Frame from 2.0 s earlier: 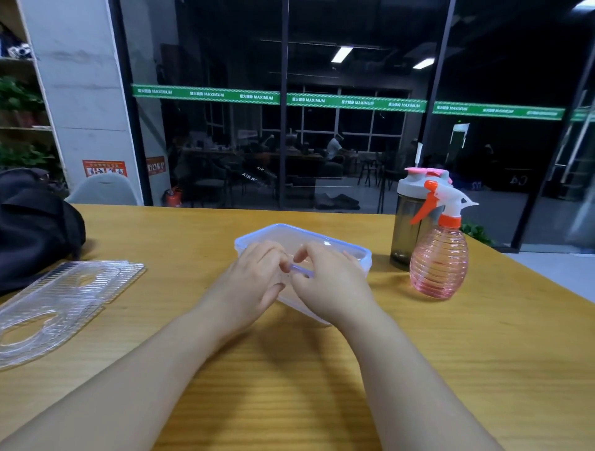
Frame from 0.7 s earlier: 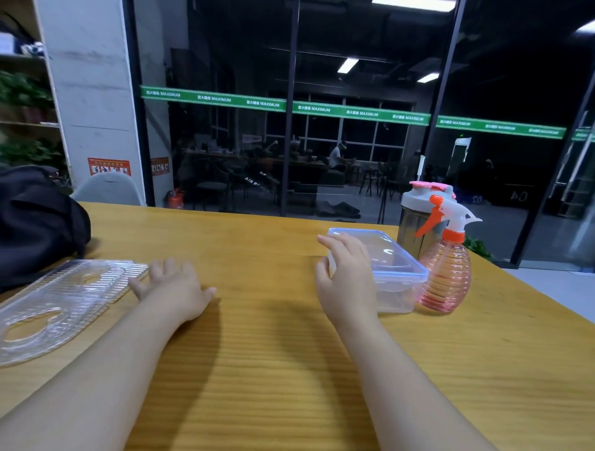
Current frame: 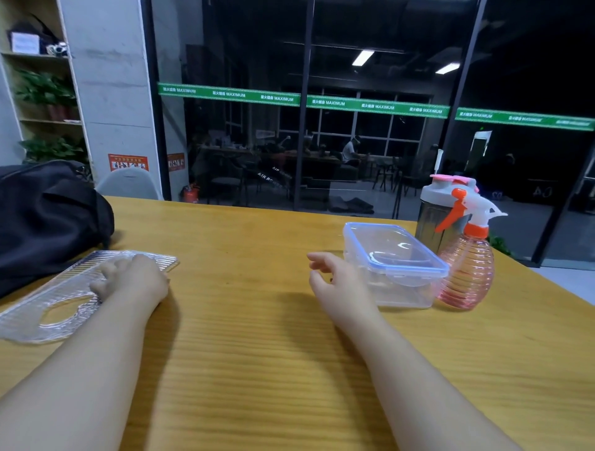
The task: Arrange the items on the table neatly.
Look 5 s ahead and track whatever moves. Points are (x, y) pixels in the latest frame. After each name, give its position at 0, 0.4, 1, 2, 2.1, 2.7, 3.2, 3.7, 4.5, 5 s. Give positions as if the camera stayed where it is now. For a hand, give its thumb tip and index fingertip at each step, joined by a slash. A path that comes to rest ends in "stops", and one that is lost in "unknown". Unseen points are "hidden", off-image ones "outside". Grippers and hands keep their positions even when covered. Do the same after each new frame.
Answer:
stack of clear ribbed plastic plates with heart cutouts: (82, 291) (103, 294) (142, 295) (274, 290) (285, 289) (299, 289) (309, 281) (319, 273) stops
left hand: (160, 276)/(135, 270) (179, 276)/(161, 280) (206, 274)/(151, 266) (263, 272)/(252, 254) (275, 274)/(266, 250) (315, 335)/(309, 316) (318, 311)/(327, 303) (301, 295)/(326, 290) (298, 290)/(309, 284) (296, 290)/(300, 297)
right hand: (314, 269)/(305, 250) (312, 268)/(305, 251) (311, 269)/(304, 253) (292, 296)/(301, 277) (297, 298)/(309, 284) (328, 303)/(326, 288) (343, 300)/(342, 299) (335, 295)/(330, 281) (310, 302)/(314, 295) (308, 302)/(314, 294)

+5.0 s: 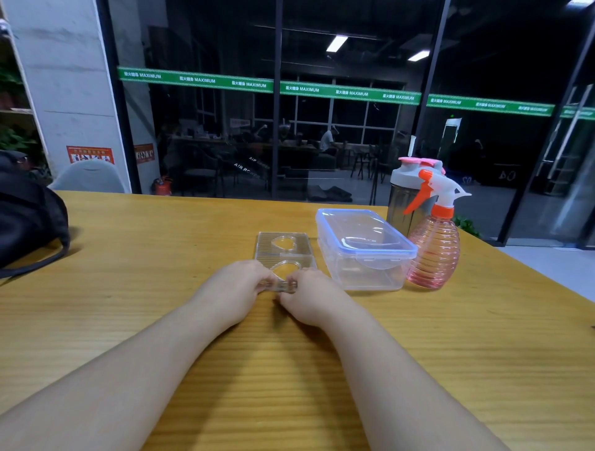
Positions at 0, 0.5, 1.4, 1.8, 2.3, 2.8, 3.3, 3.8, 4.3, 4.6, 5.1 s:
stack of clear ribbed plastic plates with heart cutouts: (285, 259) (279, 258) (264, 251) stops
black duffel bag: (26, 216) (26, 216) (26, 216) outside outside outside outside (52, 224) (55, 224) (49, 224) (27, 217)
left hand: (267, 280)/(272, 286) (251, 257)/(259, 243) (51, 238)/(37, 215) (7, 255)/outside (18, 248)/outside (18, 251)/(24, 256) (96, 241)/(104, 239) (171, 250)/(181, 251) (122, 235)/(114, 209) (86, 230)/(65, 221) (69, 223)/(56, 217)
right hand: (280, 291)/(286, 283) (283, 262)/(286, 237) (205, 290)/(203, 298) (192, 292)/(200, 291) (190, 297)/(199, 291) (189, 291)/(199, 287) (195, 289)/(196, 289) (203, 284)/(191, 291) (212, 200)/(232, 174) (208, 202)/(201, 158) (195, 173)/(194, 175)

